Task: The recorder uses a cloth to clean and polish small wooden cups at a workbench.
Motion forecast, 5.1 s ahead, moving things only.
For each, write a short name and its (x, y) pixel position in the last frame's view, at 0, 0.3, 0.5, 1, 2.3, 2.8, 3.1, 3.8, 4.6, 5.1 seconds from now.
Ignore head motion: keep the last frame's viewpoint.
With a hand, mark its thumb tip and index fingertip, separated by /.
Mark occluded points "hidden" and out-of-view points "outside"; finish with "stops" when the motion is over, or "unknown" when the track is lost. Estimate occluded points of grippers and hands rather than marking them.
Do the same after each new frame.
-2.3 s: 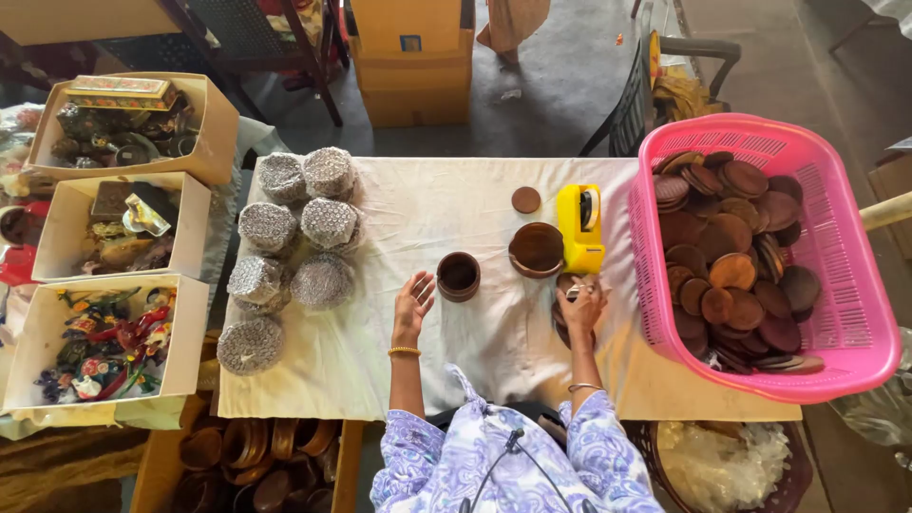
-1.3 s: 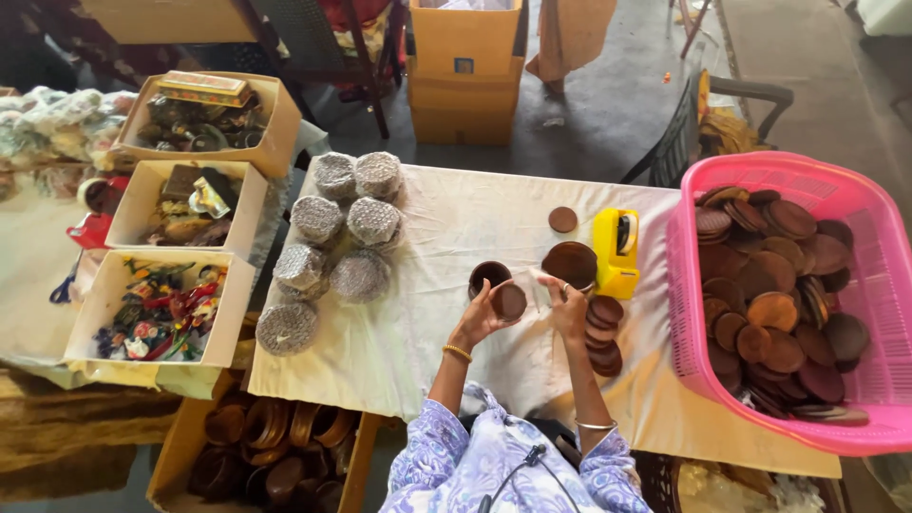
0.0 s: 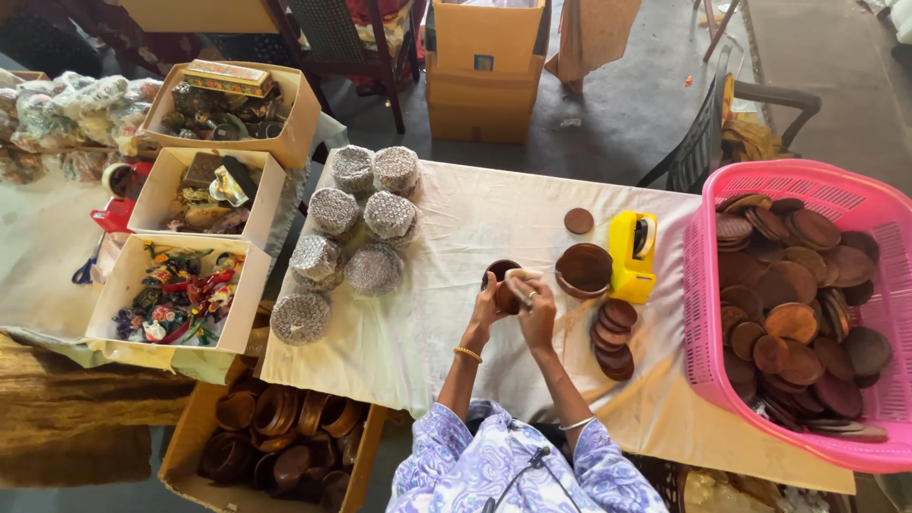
round brown wooden coaster: (506, 298) (511, 297) (514, 295) (518, 297) (518, 283) (511, 291) (516, 291) (524, 281) (527, 281) (520, 294)
small white polishing cloth: (519, 286) (523, 278) (526, 275) (518, 273) (533, 291) (518, 268) (520, 269) (541, 287) (539, 294) (529, 275)
left hand: (489, 272)/(514, 282) (508, 280)/(518, 283) (520, 295)/(525, 285) (514, 294)/(520, 289) (511, 284)/(519, 273) (515, 290)/(515, 287) (514, 289)/(514, 285) (516, 281)/(515, 275) (522, 281)/(521, 280) (517, 293)/(516, 288)
right hand: (523, 295)/(516, 276) (519, 286)/(521, 268) (524, 287)/(521, 268) (529, 295)/(525, 267) (529, 294)/(528, 290) (525, 286)/(530, 267) (531, 285)/(529, 268) (544, 282)/(547, 274) (540, 285)/(532, 284) (537, 291)/(540, 276)

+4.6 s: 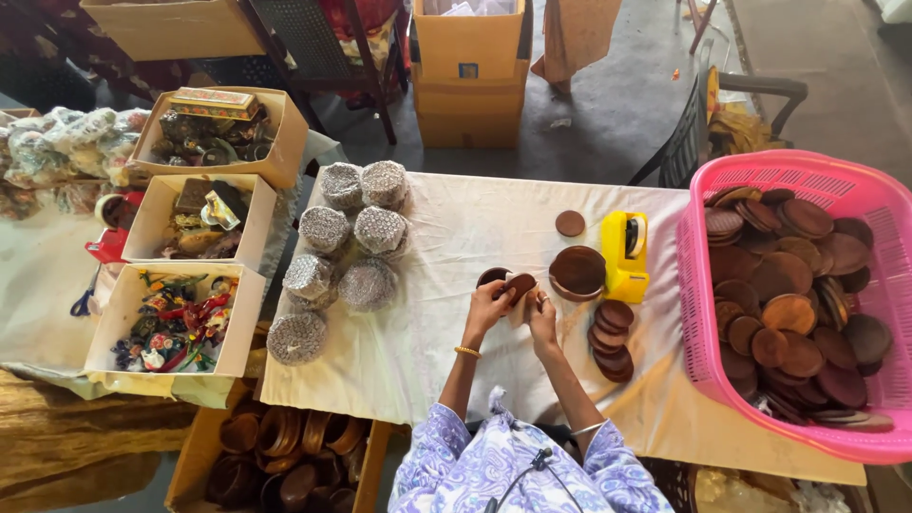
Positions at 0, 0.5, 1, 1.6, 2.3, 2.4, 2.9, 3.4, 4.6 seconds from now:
round brown wooden coaster: (519, 288) (512, 301) (517, 298) (509, 308) (511, 305) (513, 302) (512, 296) (510, 300) (516, 290)
small white polishing cloth: (532, 299) (519, 282) (523, 293) (504, 290) (510, 289) (514, 287) (519, 286) (517, 288) (534, 287)
right hand: (532, 291)/(525, 290) (528, 297)/(530, 283) (531, 298)/(534, 291) (516, 302)/(511, 287) (518, 298)/(514, 285) (524, 292)/(523, 282) (527, 296)/(532, 283) (524, 294)/(524, 285) (530, 290)/(534, 280)

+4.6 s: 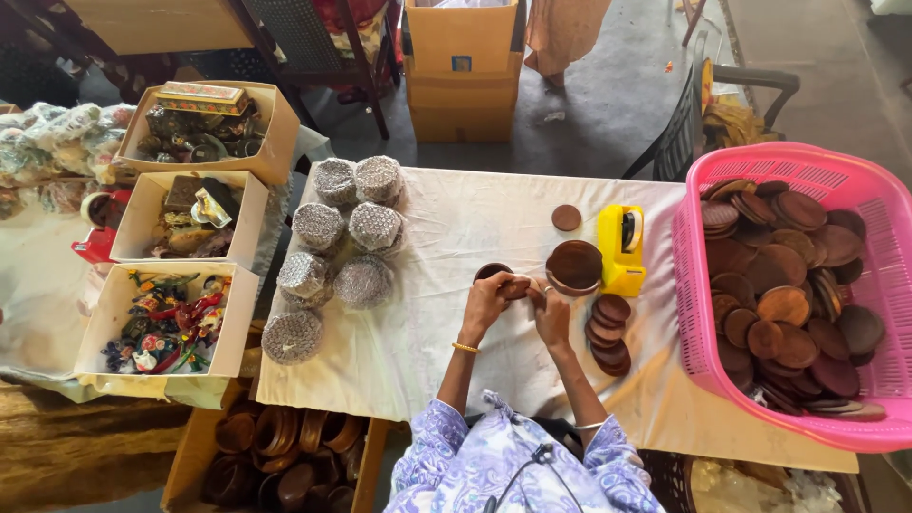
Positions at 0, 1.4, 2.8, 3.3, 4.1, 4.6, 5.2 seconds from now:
round brown wooden coaster: (514, 288) (514, 281) hidden (510, 331) (509, 328) (508, 315) (506, 299)
small white polishing cloth: (533, 285) (530, 290) (499, 277) (515, 297) (514, 295) (499, 275) (512, 273)
left hand: (514, 284)/(515, 275) (509, 274)/(513, 271) (493, 272)/(518, 275) (528, 297)/(531, 314) (532, 296)/(519, 322) (510, 274)/(520, 274) (508, 275)/(516, 286)
right hand: (529, 287)/(533, 277) (524, 284)/(521, 281) (498, 304)/(502, 276) (518, 290)/(516, 298) (509, 297)/(511, 300) (495, 306)/(497, 275) (518, 292)/(522, 272)

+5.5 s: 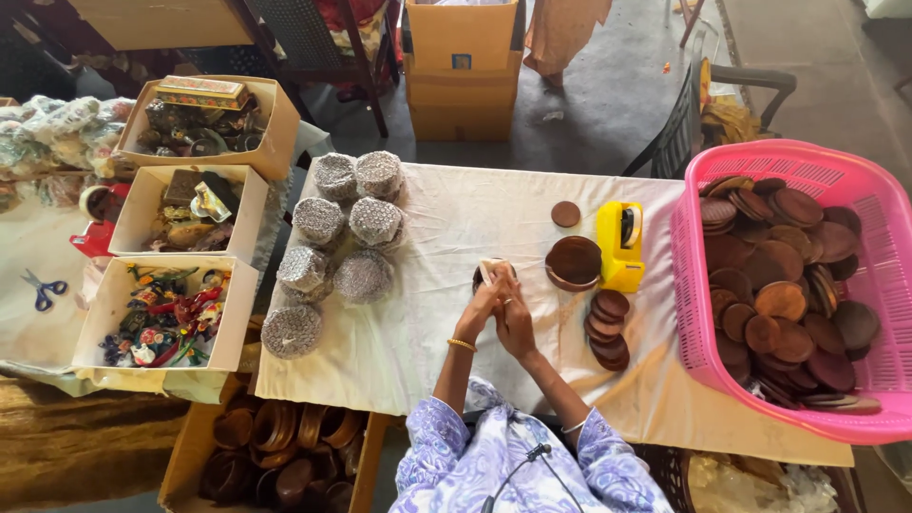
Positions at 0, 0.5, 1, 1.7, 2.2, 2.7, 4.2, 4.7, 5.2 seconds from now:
round brown wooden coaster: (507, 294) (509, 293) (511, 292) (507, 299) (507, 303) hidden (506, 275) (506, 286) (513, 296)
small white polishing cloth: (490, 269) (501, 271) (524, 280) (509, 268) (519, 279) (502, 270) (510, 298) (516, 296) (528, 303)
left hand: (504, 272)/(510, 276) (502, 273)/(507, 292) (501, 268)/(515, 280) (507, 272)/(517, 297) (508, 272)/(511, 298) (493, 270)/(513, 274) (494, 267)/(500, 263) (500, 273)/(503, 270) (508, 276)/(510, 293)
right hand: (496, 299)/(495, 273) (500, 294)/(508, 271) (525, 280)/(524, 270) (517, 285)/(514, 268) (517, 279)/(514, 278) (494, 299)/(495, 278) (513, 292)/(518, 289) (519, 288)/(522, 285) (533, 282)/(523, 301)

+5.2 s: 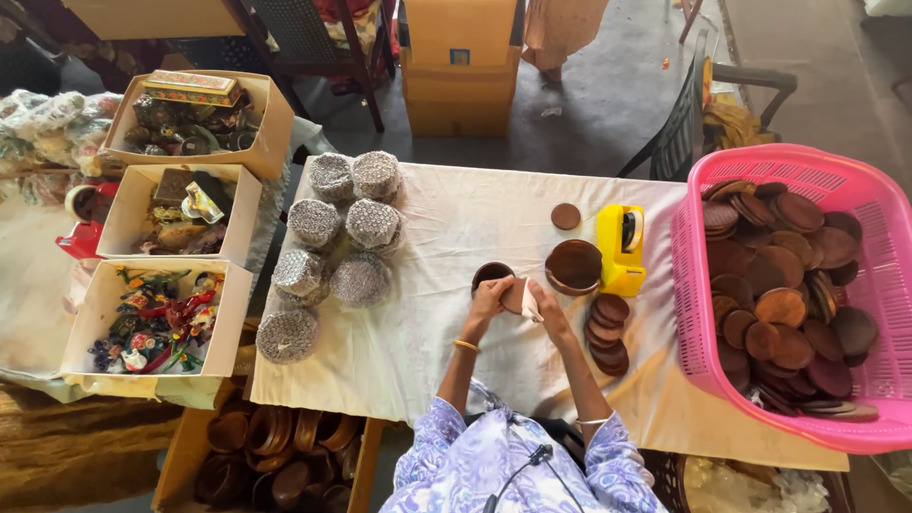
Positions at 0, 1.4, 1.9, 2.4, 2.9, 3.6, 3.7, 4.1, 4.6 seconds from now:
round brown wooden coaster: (514, 295) (512, 317) (511, 316) (506, 283) (504, 282) (506, 284) (500, 294) (502, 296) (507, 297)
small white polishing cloth: (530, 302) (525, 314) (527, 313) (510, 296) (505, 290) (503, 293) (510, 291) (509, 286) (519, 281)
left hand: (510, 275)/(512, 291) (519, 291)/(517, 310) (517, 294)/(518, 309) (498, 271)/(499, 269) (483, 266)/(522, 263) (495, 272)/(520, 265) (497, 273)/(520, 267) (494, 269)/(522, 269) (493, 267)/(512, 290)
right hand: (535, 281)/(526, 300) (525, 293)/(518, 311) (525, 293)/(516, 308) (520, 289)/(515, 294) (497, 299)/(502, 286) (494, 300)/(495, 286) (506, 291)/(506, 276) (503, 288)/(503, 275) (516, 292)/(509, 276)

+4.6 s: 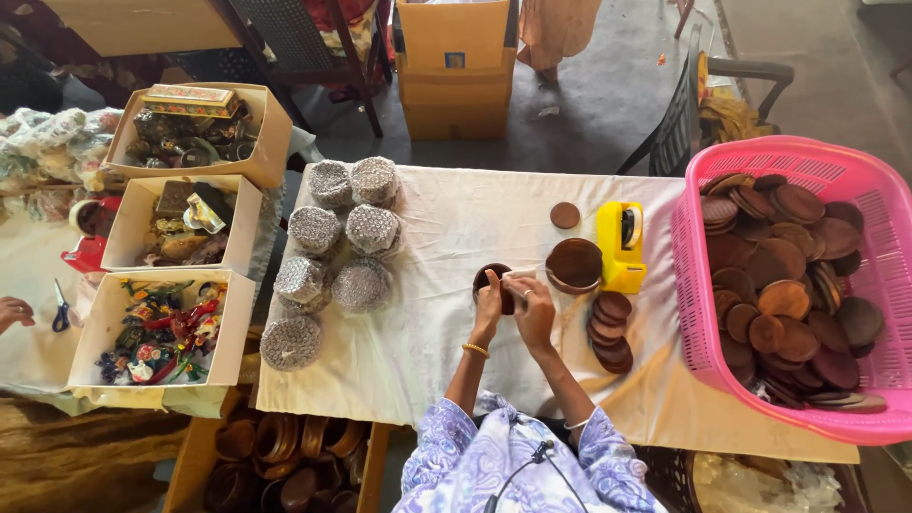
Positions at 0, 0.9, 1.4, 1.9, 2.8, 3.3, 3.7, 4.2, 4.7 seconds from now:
round brown wooden coaster: (506, 298) (494, 294) (491, 285) (494, 297) (500, 288) (501, 287) (502, 291) (506, 305) (487, 285)
small white polishing cloth: (517, 282) (511, 291) (499, 292) (502, 285) (512, 294) (511, 295) (516, 292) (519, 293) (553, 320)
left hand: (491, 269)/(510, 291) (484, 268)/(502, 276) (472, 265)/(495, 267) (461, 265)/(518, 270) (460, 268)/(504, 264) (467, 270)/(509, 266) (465, 271)/(510, 271) (504, 288)/(511, 291) (482, 284)/(480, 286)
right hand: (515, 293)/(507, 277) (505, 296)/(503, 287) (502, 304)/(493, 297) (495, 293)/(491, 280) (510, 299)/(507, 290) (505, 299)/(507, 291) (513, 294)/(515, 286) (514, 289)/(517, 281) (550, 310)/(555, 304)

